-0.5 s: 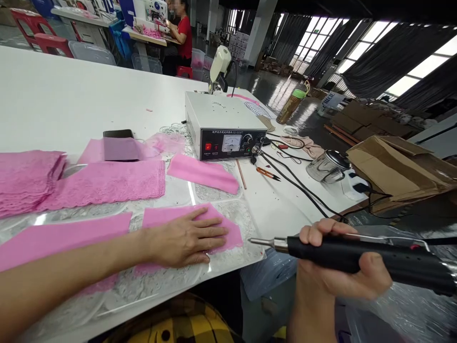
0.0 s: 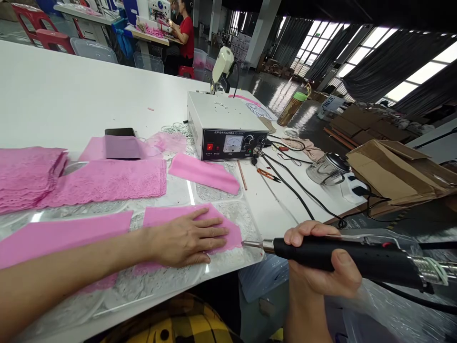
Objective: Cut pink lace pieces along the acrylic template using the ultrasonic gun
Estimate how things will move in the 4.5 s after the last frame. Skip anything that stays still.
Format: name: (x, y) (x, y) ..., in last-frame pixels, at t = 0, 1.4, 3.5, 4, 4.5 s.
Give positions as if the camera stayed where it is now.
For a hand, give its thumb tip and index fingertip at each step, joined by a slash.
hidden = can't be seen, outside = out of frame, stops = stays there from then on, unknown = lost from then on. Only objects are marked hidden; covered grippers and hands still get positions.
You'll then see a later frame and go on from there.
black ultrasonic gun with metal tip: (343, 257) hidden hidden hidden (194, 288)
left hand: (211, 262)/(229, 245) (120, 266)/(160, 254) (113, 288)/(139, 281) (113, 286)/(145, 274) (115, 281)/(148, 274)

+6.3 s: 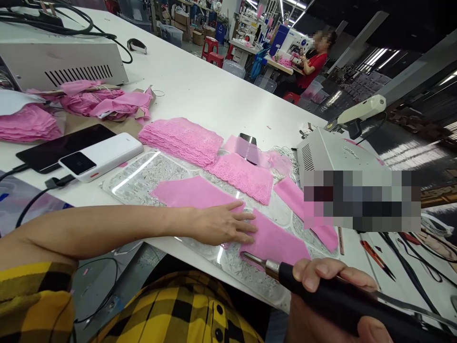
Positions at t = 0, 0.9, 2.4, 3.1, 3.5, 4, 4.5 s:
black ultrasonic gun with metal tip: (357, 309) (349, 305) (335, 288) (330, 286) (336, 283) (264, 225) (200, 189)
left hand: (234, 239)/(255, 250) (235, 239)/(253, 247) (198, 246)/(217, 237) (198, 246)/(218, 237) (196, 243)/(214, 231) (143, 197)/(168, 195) (135, 193)/(160, 194)
right hand: (376, 317)/(348, 277) (362, 313)/(343, 284) (341, 296)/(322, 261) (335, 294)/(318, 265) (345, 289)/(327, 257) (273, 221)/(264, 199) (197, 182)/(199, 168)

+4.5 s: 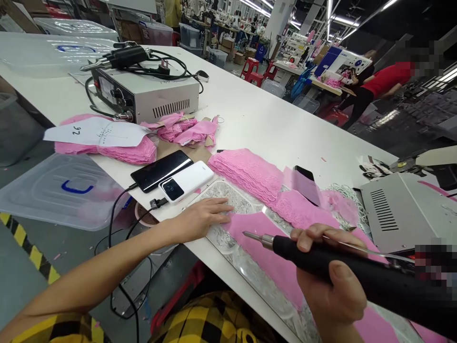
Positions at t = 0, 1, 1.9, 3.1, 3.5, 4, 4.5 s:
black ultrasonic gun with metal tip: (345, 271) outside (437, 309) (303, 246) (300, 243) (298, 242) (313, 234)
left hand: (209, 217)/(230, 222) (208, 222)/(235, 237) (208, 215)/(234, 222) (209, 220)/(232, 222) (211, 220)/(234, 222) (211, 221)/(233, 222) (205, 217)/(231, 220)
right hand: (336, 259)/(330, 239) (433, 306)/(429, 282) (439, 306)/(435, 286) (288, 236)/(287, 221) (287, 235)/(284, 219) (282, 234)/(281, 223) (296, 221)/(298, 211)

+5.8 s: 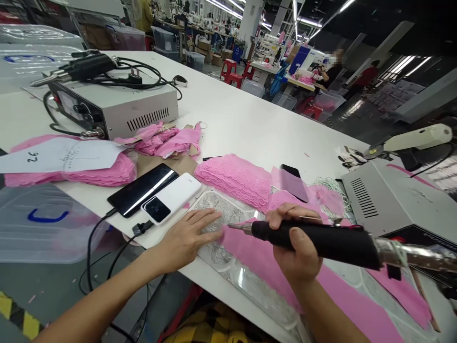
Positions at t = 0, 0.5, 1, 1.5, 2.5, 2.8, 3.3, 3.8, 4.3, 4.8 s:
black ultrasonic gun with metal tip: (314, 239) (435, 283) outside outside outside outside outside outside outside (422, 277)
left hand: (193, 231)/(222, 233) (249, 248)/(261, 241) (282, 268)/(289, 256) (291, 283)/(305, 268) (295, 288)/(309, 273) (306, 319)/(313, 302) (305, 323)/(314, 307) (304, 328)/(314, 312) (303, 325)/(311, 311) (253, 238)/(261, 229)
right hand: (291, 226)/(292, 216) (405, 261)/(402, 248) (455, 288)/(452, 273) (452, 290)/(448, 275) (439, 284)/(435, 272) (451, 302)/(440, 282) (445, 300)/(435, 281) outside/(449, 294) (454, 313)/(435, 293) (386, 255)/(388, 247)

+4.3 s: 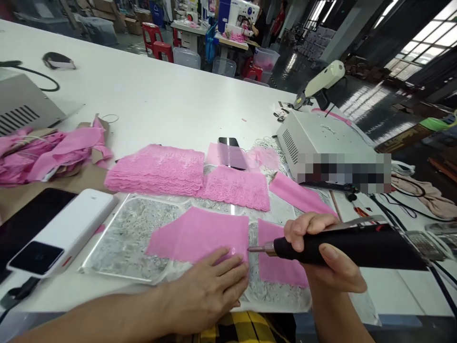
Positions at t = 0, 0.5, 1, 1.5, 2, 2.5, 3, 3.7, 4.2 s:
black ultrasonic gun with metal tip: (343, 247) (302, 223) (292, 220) (272, 215) (267, 210) (263, 210) (252, 211) (235, 206) (232, 205)
left hand: (241, 298)/(250, 279) (182, 240)/(195, 223) (185, 239)/(198, 223) (186, 240)/(197, 223) unknown
right hand: (325, 245)/(314, 232) (281, 212)/(280, 204) (274, 210)/(272, 205) (253, 205)/(251, 198) (249, 201)/(249, 194) (246, 202)/(244, 196) (235, 200)/(235, 192) (217, 196)/(219, 191) (216, 197)/(217, 193)

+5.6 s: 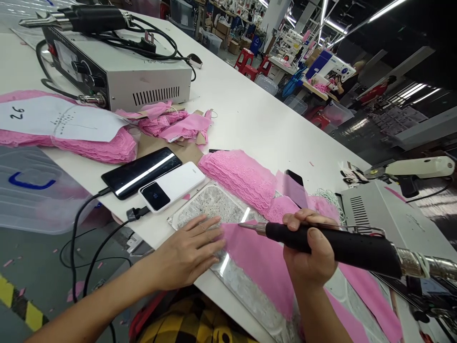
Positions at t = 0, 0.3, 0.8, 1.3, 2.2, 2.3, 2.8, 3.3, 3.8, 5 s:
black ultrasonic gun with metal tip: (332, 245) (331, 244) (311, 241) (310, 245) outside outside outside outside outside outside
left hand: (214, 254)/(230, 243) (215, 255)/(228, 245) (215, 255)/(227, 244) (212, 256)/(226, 248) (246, 273)/(272, 275) (282, 300)/(301, 301) (323, 310)/(329, 296) (319, 305)/(331, 294) (324, 316)/(328, 296) (324, 310)/(330, 294)
right hand: (308, 228)/(310, 224) (309, 228)/(309, 223) (290, 227)/(291, 221) (288, 232)/(289, 224) outside outside outside outside outside outside

